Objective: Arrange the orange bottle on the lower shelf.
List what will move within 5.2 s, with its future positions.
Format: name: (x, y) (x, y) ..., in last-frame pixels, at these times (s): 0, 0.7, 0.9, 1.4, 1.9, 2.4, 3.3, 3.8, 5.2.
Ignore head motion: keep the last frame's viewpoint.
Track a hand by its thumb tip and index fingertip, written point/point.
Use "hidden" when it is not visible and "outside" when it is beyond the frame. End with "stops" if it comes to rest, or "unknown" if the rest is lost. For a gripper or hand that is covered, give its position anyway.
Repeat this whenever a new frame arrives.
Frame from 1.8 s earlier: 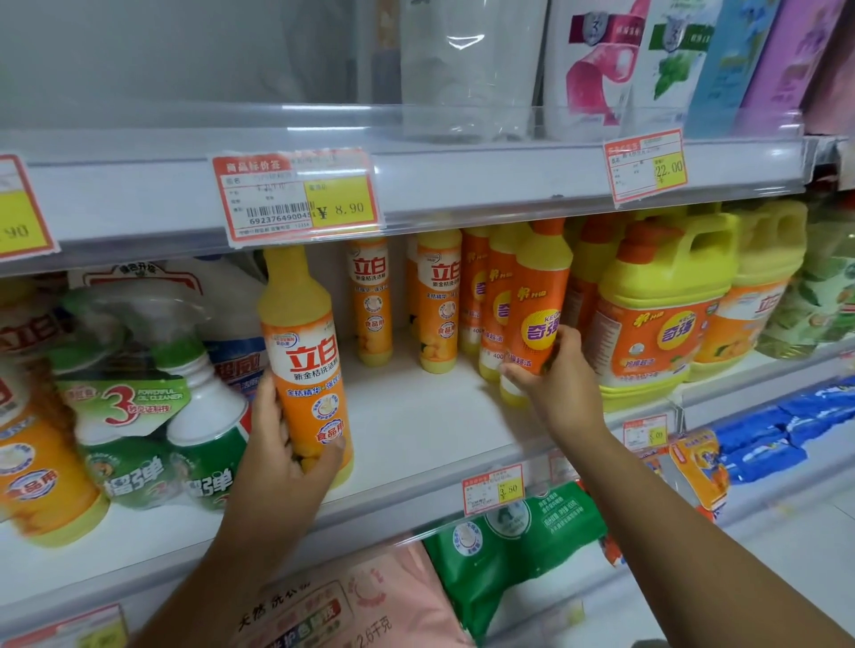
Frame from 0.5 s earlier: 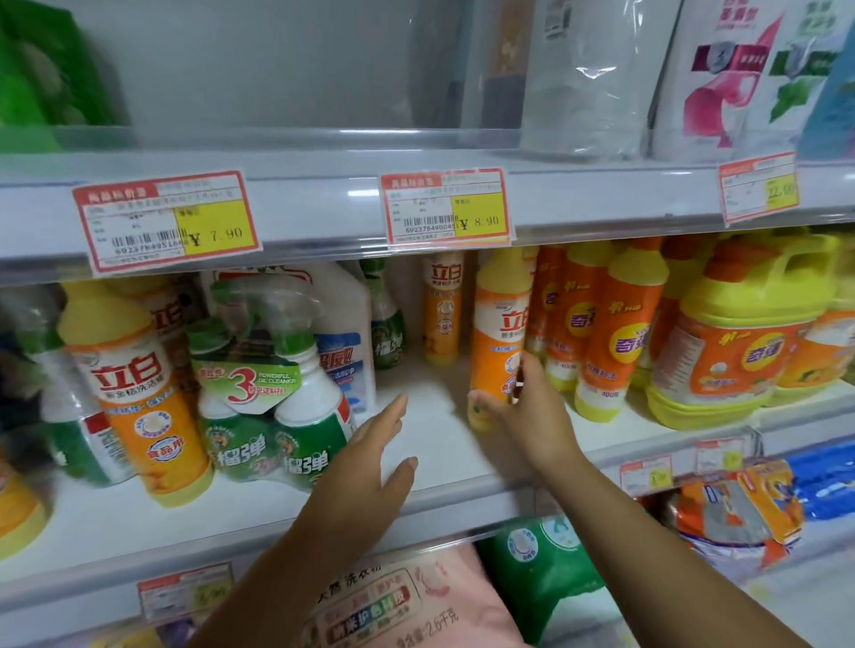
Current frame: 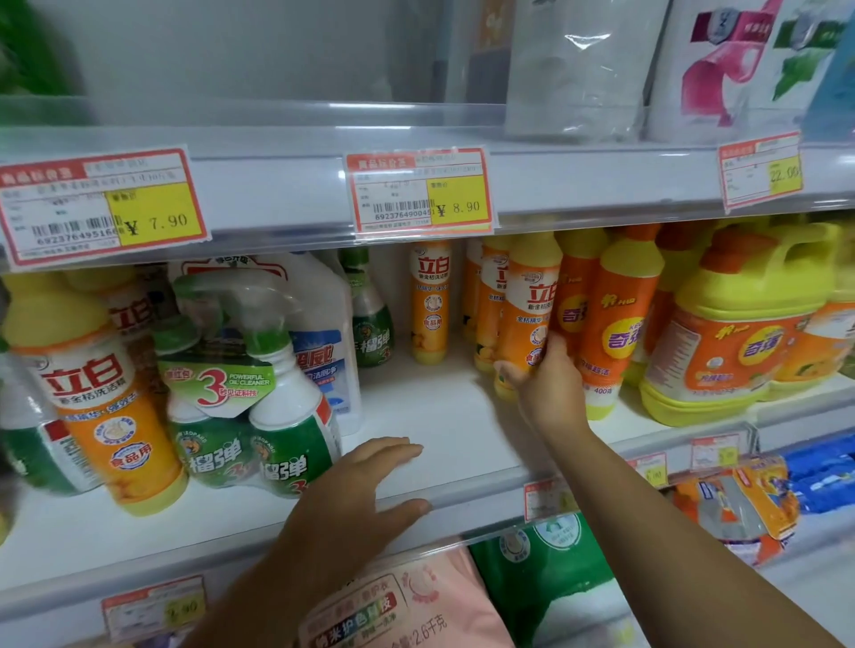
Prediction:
orange dish soap bottle with yellow cap: (96, 398) (96, 398) (96, 398) (96, 398) (151, 409) (422, 386) (490, 344) (555, 336) hidden
left hand: (430, 494)/(427, 436) (418, 496)/(421, 450) (353, 510)/(362, 470) (129, 483)/(47, 417) (171, 486)/(126, 410) (297, 521)/(268, 429) (289, 534)/(289, 528) (288, 536)/(291, 532) outside
right hand: (495, 362)/(529, 337) (488, 385)/(519, 351) (454, 386)/(485, 350) (188, 437)/(162, 421) (225, 450)/(225, 412) (385, 437)/(408, 388) (447, 405)/(486, 361) (517, 392)/(559, 364) (19, 536)/(21, 492)

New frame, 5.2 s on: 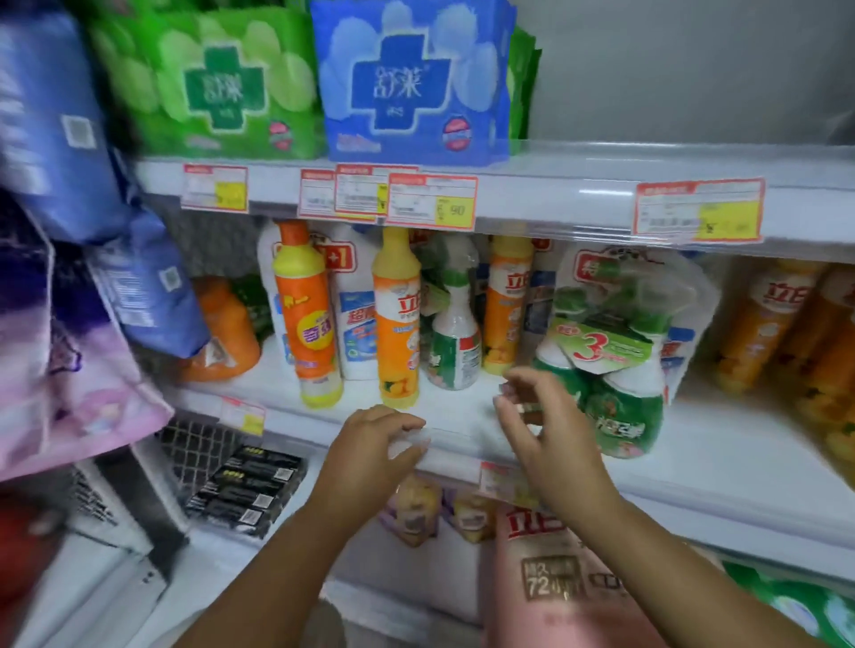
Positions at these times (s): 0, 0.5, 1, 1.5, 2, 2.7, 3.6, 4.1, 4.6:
orange dish soap bottle with yellow cap: (397, 318) (418, 321) (795, 399) (808, 368) (807, 354) (799, 339) stops
left hand: (423, 447)/(426, 423) (404, 439)/(406, 416) (522, 459)/(511, 435) (542, 466)/(540, 467) (546, 467)/(544, 467) (538, 466)/(538, 466) (507, 453)/(510, 447) (444, 430)/(440, 410) (454, 432)/(453, 426)
right hand: (494, 399)/(498, 374) (384, 348)/(415, 322) (707, 440)/(766, 394) (761, 370)/(812, 364) (743, 402)/(798, 389) (737, 385)/(793, 379) (721, 369)/(749, 356) (483, 293)/(531, 270) (479, 320)/(513, 300)

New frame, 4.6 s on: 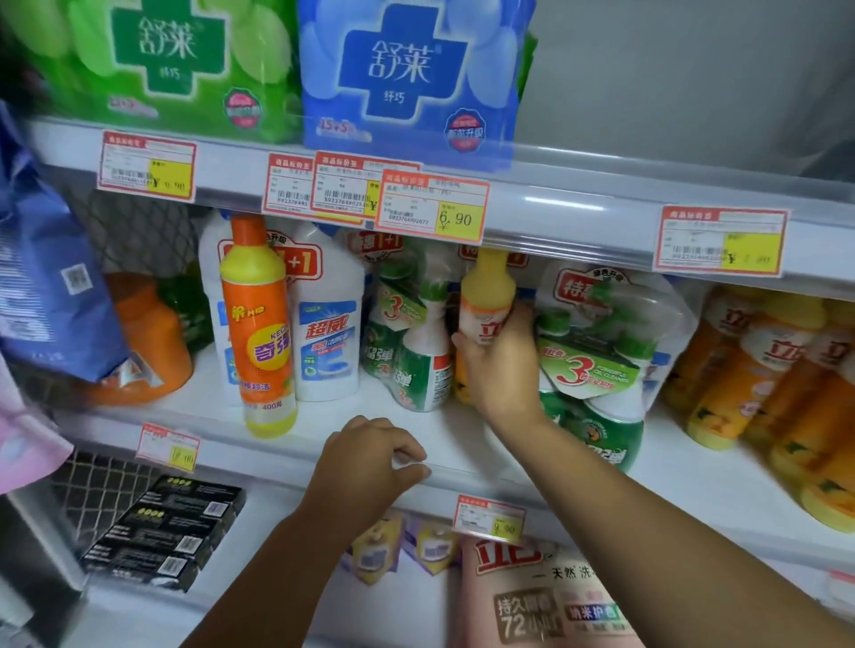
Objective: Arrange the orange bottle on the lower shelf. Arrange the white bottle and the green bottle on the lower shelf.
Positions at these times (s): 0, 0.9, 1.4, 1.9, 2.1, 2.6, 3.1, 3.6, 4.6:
orange dish soap bottle with yellow cap: (482, 325) (813, 413) (791, 403) (799, 400) stops
orange dish soap bottle with red cap: (259, 330) (259, 330) (259, 330) (259, 330) (259, 330) (259, 330) (259, 330) (300, 330) outside
left hand: (432, 464)/(427, 455) (517, 490)/(522, 478) (522, 502)/(525, 499) (516, 506)/(530, 498) (514, 503)/(527, 496) (487, 487)/(488, 464) (318, 480)/(311, 437) (296, 473)/(294, 435) (636, 514)/(630, 477)
right hand: (457, 337)/(493, 317) (776, 416)/(822, 393) (743, 430)/(802, 404) (749, 420)/(810, 403) (747, 417)/(811, 402) (693, 455)/(772, 417) (340, 387)/(350, 353) (260, 362)/(301, 322) outside

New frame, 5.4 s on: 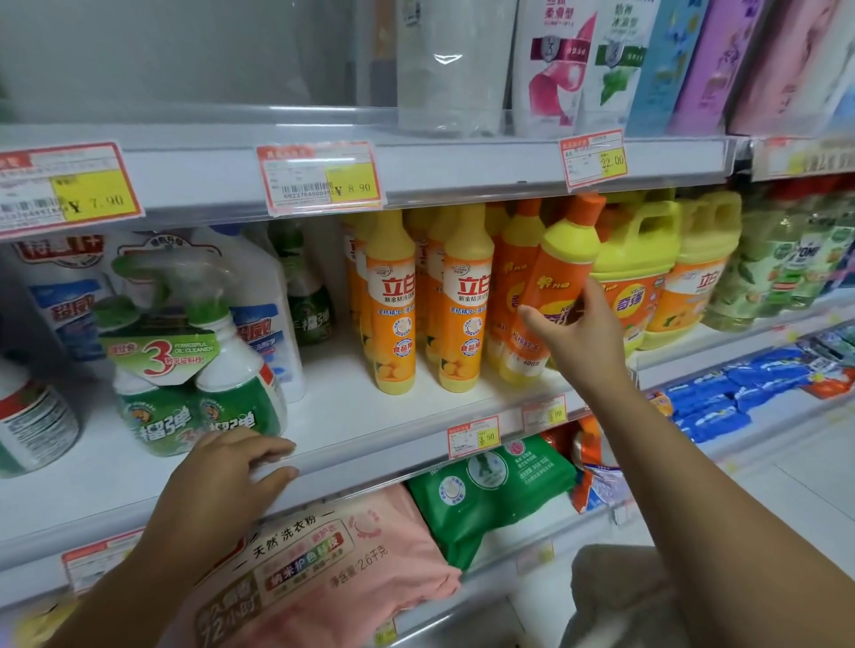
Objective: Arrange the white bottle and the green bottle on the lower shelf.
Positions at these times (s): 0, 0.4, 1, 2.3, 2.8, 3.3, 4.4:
orange dish soap bottle with red cap: (550, 291) (531, 299) (542, 296) (498, 320) stops
green spray bottle twin pack: (187, 367) (187, 367) (187, 367) (187, 367) (187, 367) (187, 367) (278, 354)
white cleaner bottle twin pack: (227, 307) (227, 307) (227, 307) (227, 307) (227, 307) (227, 307) (204, 317)
left hand: (294, 466)/(295, 442) (294, 470)/(296, 446) (290, 480)/(295, 458) (240, 479)/(244, 453) (196, 484)/(195, 461) (157, 442)/(100, 405) (186, 359)/(158, 317)
right hand: (520, 307)/(549, 283) (500, 322)/(535, 288) (509, 336)/(538, 305) (396, 372)/(419, 336) (374, 363)/(408, 328) (280, 411)/(313, 353) (296, 418)/(317, 351)

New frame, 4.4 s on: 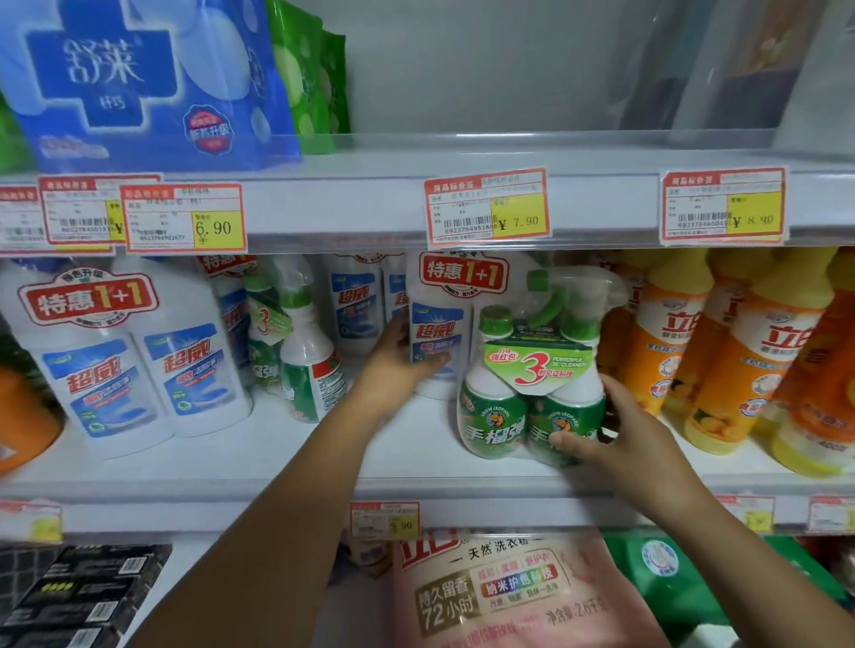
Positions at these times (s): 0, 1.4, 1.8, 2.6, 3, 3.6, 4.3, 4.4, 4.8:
green spray bottle twin pack: (534, 370) (507, 334) (508, 322) (481, 311) stops
green spray bottle twin pack: (294, 345) (294, 345) (294, 345) (294, 345) (311, 345) (421, 358) (526, 356) (527, 353) (523, 349)
white cleaner bottle twin pack: (461, 321) (304, 360) (303, 357) (203, 366) (175, 364) (197, 362) (311, 350) (313, 350) (331, 344)
left hand: (449, 358)/(425, 315) (300, 418)/(270, 375) (293, 416)/(265, 376) (204, 424)/(178, 385) (167, 429)/(148, 385) (194, 417)/(176, 379) (298, 391)/(280, 358) (300, 389)/(279, 357) (318, 385)/(295, 350)
right hand: (548, 439)/(572, 375) (520, 385)/(546, 339) (523, 367)/(550, 323) (388, 397)/(408, 349) (302, 390)/(313, 335) (446, 426)/(439, 360) (546, 409)/(568, 349) (547, 407)/(577, 347) (537, 405)/(566, 345)

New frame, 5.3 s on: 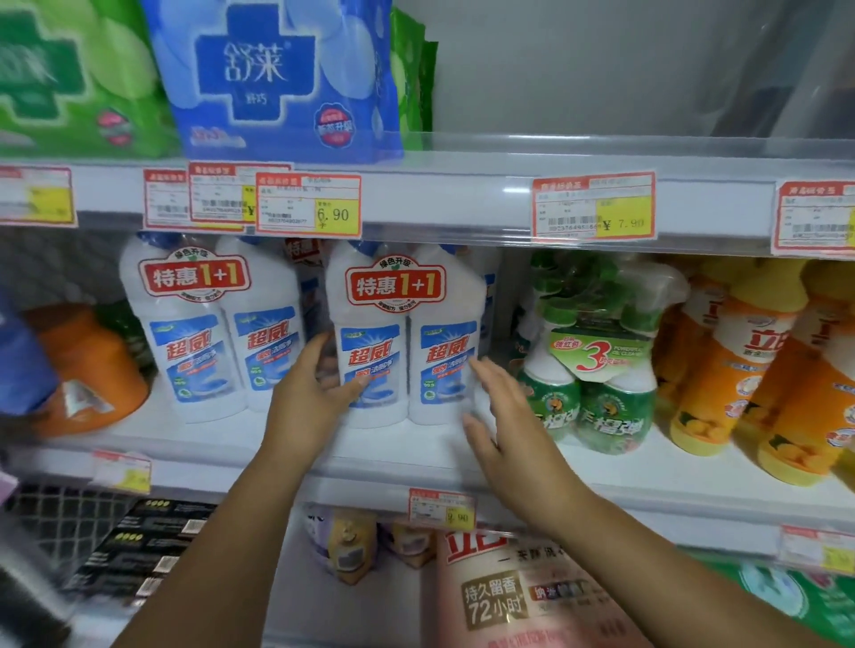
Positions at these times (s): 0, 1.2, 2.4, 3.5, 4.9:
white cleaner bottle twin pack: (405, 334) (439, 311) (432, 308) hidden hidden
white cleaner bottle twin pack: (216, 325) (216, 325) (259, 325) (434, 325) (433, 322)
white cleaner bottle twin pack: (307, 287) (307, 287) (307, 287) (307, 287) (293, 304)
left hand: (371, 374)/(344, 332) (408, 354)/(381, 309) (253, 366)/(213, 329) (411, 365)/(384, 311) (302, 345)/(279, 320)
right hand: (463, 412)/(467, 353) (453, 383)/(490, 318) (304, 381)/(332, 326) (433, 385)/(487, 326) (433, 412)/(448, 394)

